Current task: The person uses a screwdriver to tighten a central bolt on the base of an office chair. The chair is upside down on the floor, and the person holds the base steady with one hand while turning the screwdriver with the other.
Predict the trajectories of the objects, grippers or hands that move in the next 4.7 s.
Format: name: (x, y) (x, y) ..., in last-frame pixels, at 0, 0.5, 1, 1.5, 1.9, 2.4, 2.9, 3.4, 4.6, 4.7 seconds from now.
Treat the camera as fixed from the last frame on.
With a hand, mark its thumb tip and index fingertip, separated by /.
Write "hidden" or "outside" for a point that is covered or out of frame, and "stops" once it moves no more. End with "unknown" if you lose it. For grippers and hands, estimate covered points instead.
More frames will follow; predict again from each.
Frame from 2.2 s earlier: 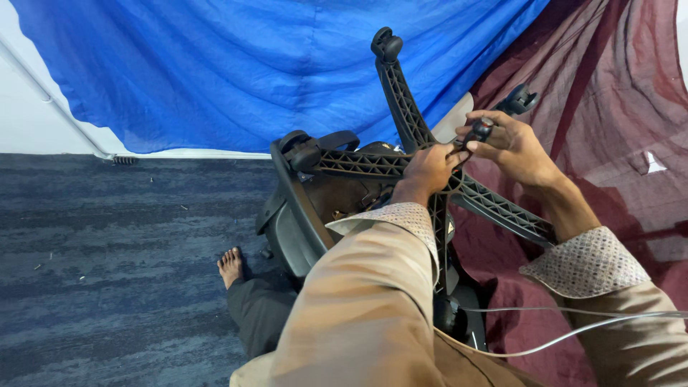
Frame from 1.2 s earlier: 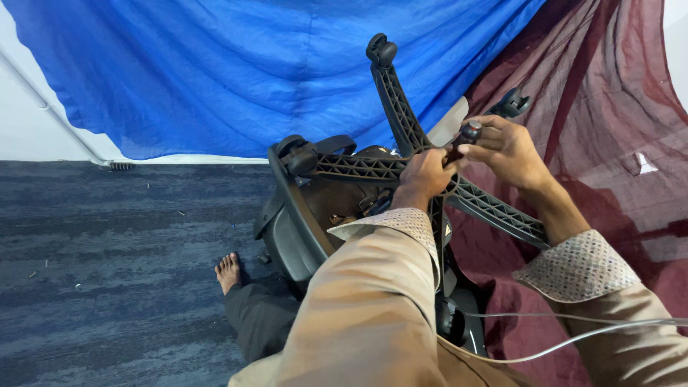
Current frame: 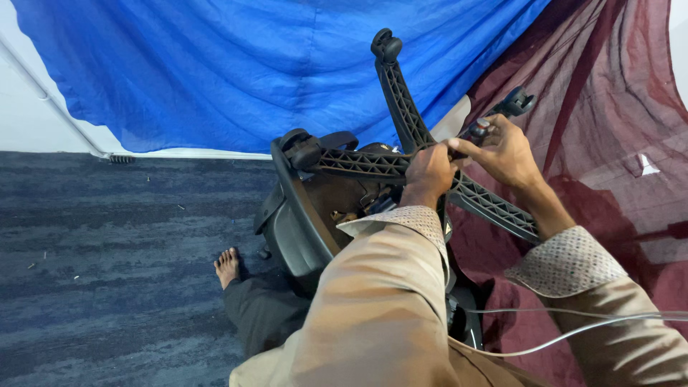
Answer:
red and black screwdriver: (469, 138) (469, 136) (471, 137) (474, 137) (472, 139) (505, 152) (524, 147) (511, 150) (484, 149) (486, 145)
left hand: (466, 162)/(449, 151) (468, 158)/(451, 149) (465, 157)/(451, 151) (468, 153)/(454, 157) (466, 162)/(450, 153) (452, 194)/(449, 185) (432, 178)/(433, 175) (423, 169)/(425, 170) (440, 223)/(427, 186) (438, 219)/(429, 184)
right hand: (461, 146)/(481, 133) (460, 140)/(475, 121) (463, 137)/(476, 123) (470, 140)/(478, 124) (458, 145)/(466, 134) (507, 139)/(520, 139) (528, 135)/(534, 131) (517, 137)/(523, 134) (483, 142)/(494, 135) (484, 140)/(495, 133)

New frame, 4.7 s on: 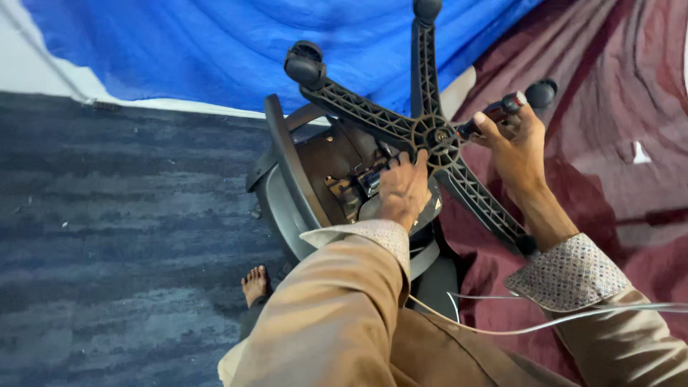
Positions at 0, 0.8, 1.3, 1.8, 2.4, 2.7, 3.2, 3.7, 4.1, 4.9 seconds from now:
red and black screwdriver: (480, 121) (495, 96) (506, 102) (466, 111) (458, 103) (458, 106) (461, 106) (464, 107) (458, 106) (466, 101)
left hand: (425, 194)/(420, 158) (428, 161)/(425, 148) (436, 176)/(430, 148) (463, 124)/(450, 107) (459, 122)/(442, 112) (469, 130)/(446, 114) (466, 127)/(450, 112) (464, 123)/(451, 118) (462, 117)/(449, 107) (454, 122)/(444, 113)
right hand: (480, 116)/(492, 110) (497, 87)/(519, 59) (516, 91)/(537, 65) (449, 116)/(457, 90) (445, 108)/(460, 86) (450, 112)/(468, 88) (457, 102)/(465, 85) (472, 104)/(479, 80) (467, 109)/(469, 78) (461, 99)/(475, 88)

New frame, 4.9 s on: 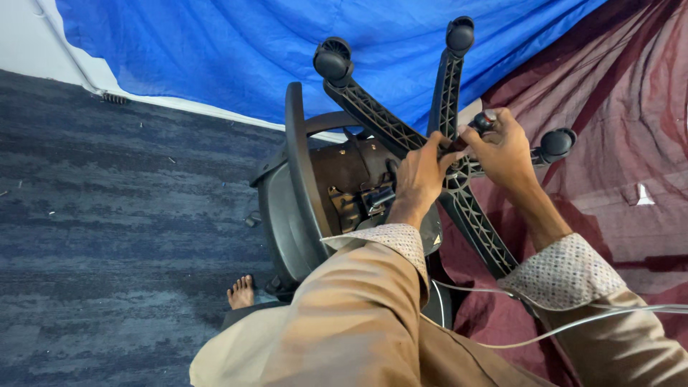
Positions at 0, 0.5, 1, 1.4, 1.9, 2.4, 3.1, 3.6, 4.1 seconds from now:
right hand: (464, 131)/(478, 122) (467, 128)/(475, 118) (465, 136)/(474, 130) (468, 140)/(483, 124) (463, 138)/(478, 124) (462, 136)/(473, 127) (470, 144)/(479, 112) (466, 141)/(469, 110) (470, 139)/(473, 108)

